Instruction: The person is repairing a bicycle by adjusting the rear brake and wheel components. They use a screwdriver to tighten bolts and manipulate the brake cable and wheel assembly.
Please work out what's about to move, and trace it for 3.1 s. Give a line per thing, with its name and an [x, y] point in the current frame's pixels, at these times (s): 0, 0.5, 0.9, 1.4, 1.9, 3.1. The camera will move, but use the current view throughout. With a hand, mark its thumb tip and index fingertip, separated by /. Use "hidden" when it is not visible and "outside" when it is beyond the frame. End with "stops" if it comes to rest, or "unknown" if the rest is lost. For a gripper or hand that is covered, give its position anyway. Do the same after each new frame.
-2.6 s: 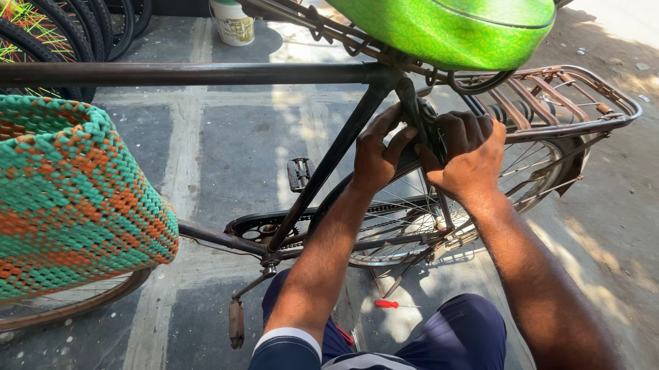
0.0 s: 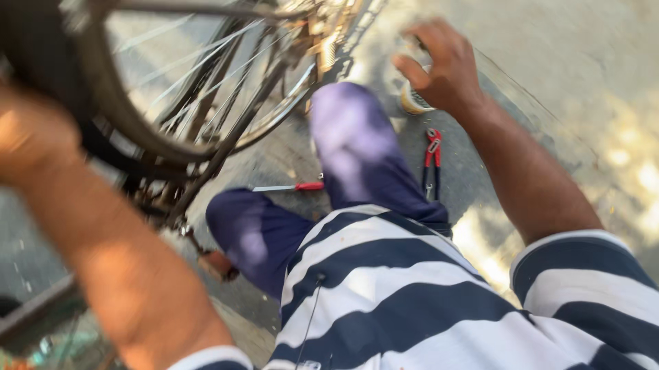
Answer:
red and black adjustable pliers: [432, 162] [439, 145] [437, 154] [475, 114] [88, 176] [9, 175]
right hand: [400, 63]/[410, 40] [427, 168]/[449, 165] [422, 180]/[444, 170] [465, 152]/[465, 152] [238, 152]/[200, 95] [162, 74]/[194, 71]

